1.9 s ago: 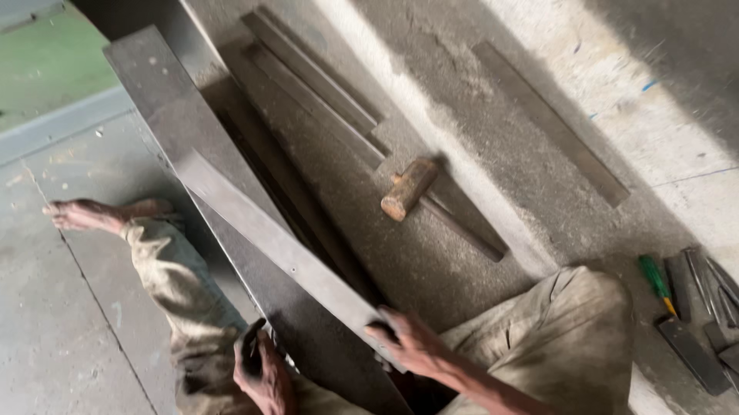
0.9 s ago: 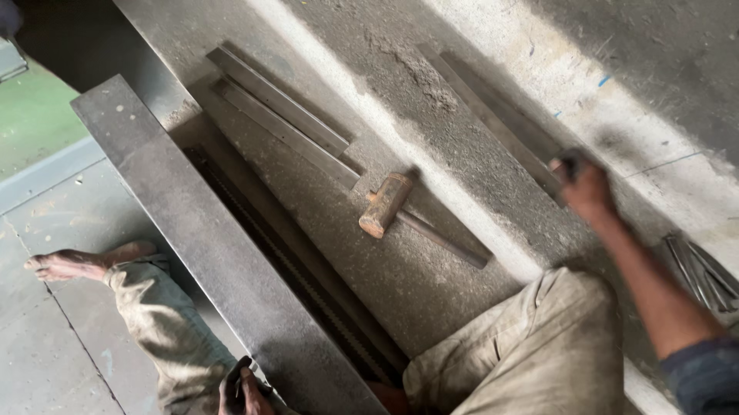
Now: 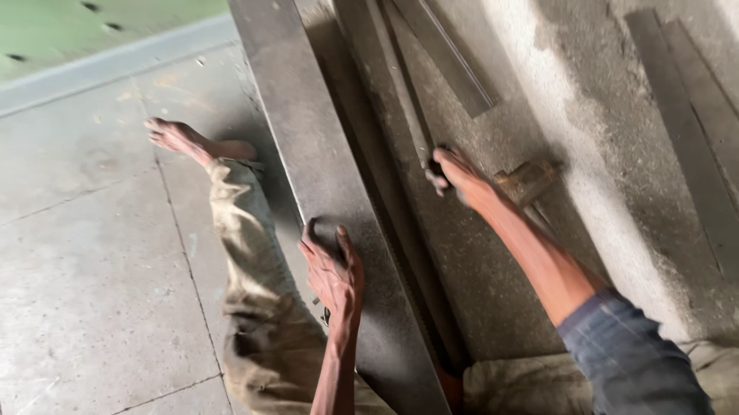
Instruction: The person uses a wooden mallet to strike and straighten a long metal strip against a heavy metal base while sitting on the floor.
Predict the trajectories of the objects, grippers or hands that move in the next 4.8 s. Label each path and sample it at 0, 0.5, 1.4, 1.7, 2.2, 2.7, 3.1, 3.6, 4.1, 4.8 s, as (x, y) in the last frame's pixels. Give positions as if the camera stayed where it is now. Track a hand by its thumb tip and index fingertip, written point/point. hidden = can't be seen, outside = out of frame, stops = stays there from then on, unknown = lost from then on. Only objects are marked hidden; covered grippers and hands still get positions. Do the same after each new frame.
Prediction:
long metal strip with folded edge: (398, 81) (425, 242) (384, 283) (374, 347) (295, 289) (293, 287) (287, 296) (289, 300) (288, 309) (303, 262)
wooden mallet: (529, 190) (529, 190) (529, 190) (529, 190) (529, 190) (494, 196) (340, 237) (386, 201) (424, 223) (337, 152)
left hand: (339, 227)/(309, 220) (335, 232)/(311, 222) (406, 298)/(391, 265) (379, 308)/(361, 264) (287, 296)/(284, 294) (286, 298)/(276, 303) (289, 304)/(278, 311) (298, 308)/(287, 313) (289, 310)/(298, 323) (311, 254)/(301, 270)
right hand: (433, 155)/(432, 167) (513, 256)/(499, 240) (455, 358)/(464, 340) (503, 330)/(493, 315) (554, 229)/(586, 197) (551, 276)/(560, 274) (447, 281)/(459, 266) (485, 272)/(499, 262) (494, 299)/(508, 296) (442, 173)/(466, 162)

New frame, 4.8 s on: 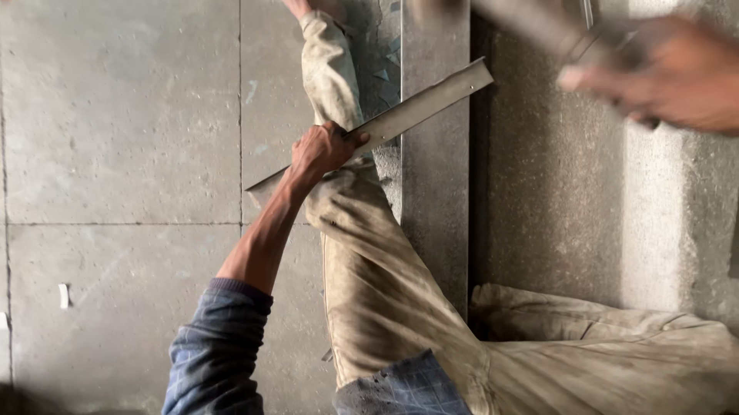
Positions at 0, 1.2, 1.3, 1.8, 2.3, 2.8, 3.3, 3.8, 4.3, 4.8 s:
long metal strip with folded edge: (372, 134) (356, 135) (357, 134) (376, 138) (367, 148) (411, 149) (432, 152) (402, 165) (391, 167) (374, 168)
wooden mallet: (497, 14) (453, 54) (459, 49) (691, 149) (600, 145) (523, 36) (599, 42) (682, 47) (537, 54) (453, 92)
left hand: (365, 136)/(343, 151) (334, 155)/(323, 162) (310, 174)/(306, 174) (317, 170)/(307, 170) (312, 177)/(304, 179) (344, 172)/(338, 164) (362, 163)/(354, 158) (335, 177)/(324, 177) (331, 193)/(315, 196) (320, 195)/(304, 200)
right hand: (569, 84)/(593, 82) (526, 148)/(548, 135) (516, 145)/(538, 143) (590, 183)/(597, 179) (529, 195)/(541, 186) (560, 172)/(574, 165) (546, 157)/(558, 144) (539, 163)/(556, 142) (546, 181)/(558, 164) (561, 152)/(580, 152)

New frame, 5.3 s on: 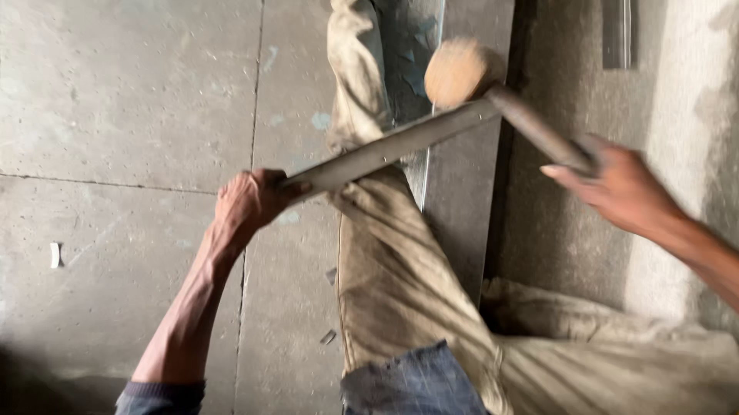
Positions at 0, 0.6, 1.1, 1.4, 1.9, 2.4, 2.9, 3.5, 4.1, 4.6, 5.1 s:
long metal strip with folded edge: (369, 158) (359, 161) (421, 116) (467, 100) (484, 98) (443, 70) (425, 96) (398, 109) (398, 109) (391, 123) (376, 123)
wooden mallet: (471, 83) (541, 45) (736, 30) outside outside (657, 14) outside (485, 37) outside (581, 19) (502, 16)
left hand: (302, 181)/(281, 184) (287, 190)/(266, 198) (358, 146)/(348, 113) (400, 132)/(391, 102) (422, 131)/(417, 95) (375, 129)/(367, 93) (363, 141)/(352, 108) (344, 155)/(335, 117) (332, 165)/(326, 130) (330, 173)/(322, 140) (312, 179)/(304, 146)
right hand: (550, 175)/(570, 176) (557, 154)/(571, 142) (684, 103)/(673, 91) (613, 103)/(613, 96) (629, 134)/(634, 129) (618, 128)/(621, 123) (585, 120)/(594, 123) (544, 141)/(555, 146) (565, 144)/(575, 144) (545, 121)/(557, 127) (531, 132)/(550, 144)

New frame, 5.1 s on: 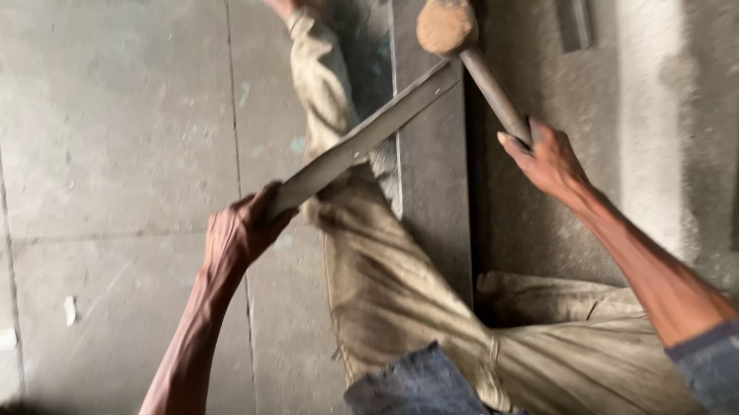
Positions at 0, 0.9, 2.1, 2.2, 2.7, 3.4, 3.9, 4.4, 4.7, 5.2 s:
long metal strip with folded edge: (346, 153) (369, 86) (453, 101) (434, 105) (439, 80) (456, 106) (456, 103) (423, 130) (383, 140) (353, 149)
wooden mallet: (454, 37) (537, 148) (550, 77) (493, 109) (492, 82) outside (566, 39) (590, 150) (618, 181) (449, 130)
left hand: (291, 215)/(280, 184) (317, 150)/(306, 148) (375, 119)/(371, 118) (380, 118)/(376, 121) (383, 119)/(381, 111) (411, 158)/(399, 149) (413, 161)/(397, 153) (399, 151)/(422, 118) (329, 164)/(360, 125) (298, 185)/(282, 190)
right hand: (500, 143)/(521, 152) (528, 233)/(532, 244) (530, 200)/(538, 198) (499, 197)/(508, 193) (516, 194)/(524, 193) (590, 140)/(588, 143) (543, 149)/(548, 144) (568, 243)/(566, 252) (566, 268)/(563, 284) (535, 178)/(546, 151)

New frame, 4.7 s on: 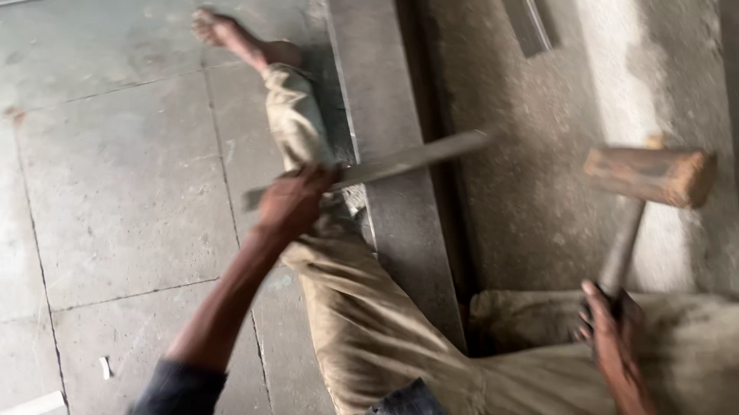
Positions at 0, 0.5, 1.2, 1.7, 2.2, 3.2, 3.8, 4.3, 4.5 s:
long metal strip with folded edge: (372, 169) (347, 179) (339, 179) (367, 184) (353, 186) (408, 146) (421, 172) (427, 162) (430, 166)
wooden mallet: (644, 187) (436, 153) (468, 121) (435, 86) (444, 157) (553, 159) (563, 91) (547, 26) (406, 24)
left hand: (322, 198)/(344, 159) (294, 221)/(282, 226) (277, 217)/(266, 219) (306, 205)/(301, 206) (320, 204)/(314, 196) (404, 199)/(380, 178) (387, 103)/(372, 114) (401, 97)/(379, 109) (403, 99)/(376, 110)
right hand: (589, 287)/(589, 305) (532, 197)/(543, 166) (568, 169)/(587, 154) (550, 144)/(571, 140) (550, 184)/(550, 177) (554, 236)/(549, 237) (566, 218)/(562, 221) (519, 124)/(499, 155) (445, 129)/(450, 134)

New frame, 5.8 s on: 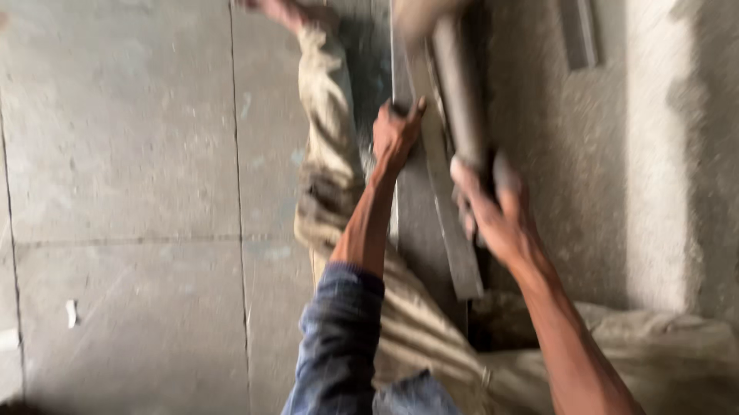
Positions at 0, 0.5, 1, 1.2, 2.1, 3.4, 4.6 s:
long metal strip with folded edge: (442, 173) (441, 227) (446, 203) (459, 212) (465, 203) (447, 160) (385, 143)
wooden mallet: (436, 21) (563, 130) (472, 138) (613, 59) (600, 33) (558, 150) (468, 155)
left hand: (425, 101)/(396, 105) (392, 112)/(387, 104) (376, 94)/(369, 92) (379, 93)/(373, 98) (393, 84)/(377, 83) (363, 100)/(338, 93) (269, 117)/(280, 110)
right hand: (454, 183)/(460, 188) (553, 262)/(555, 266) (511, 273)/(514, 285) (563, 283)/(561, 277) (547, 235)/(547, 247) (532, 259)/(545, 264) (519, 263)/(537, 266)

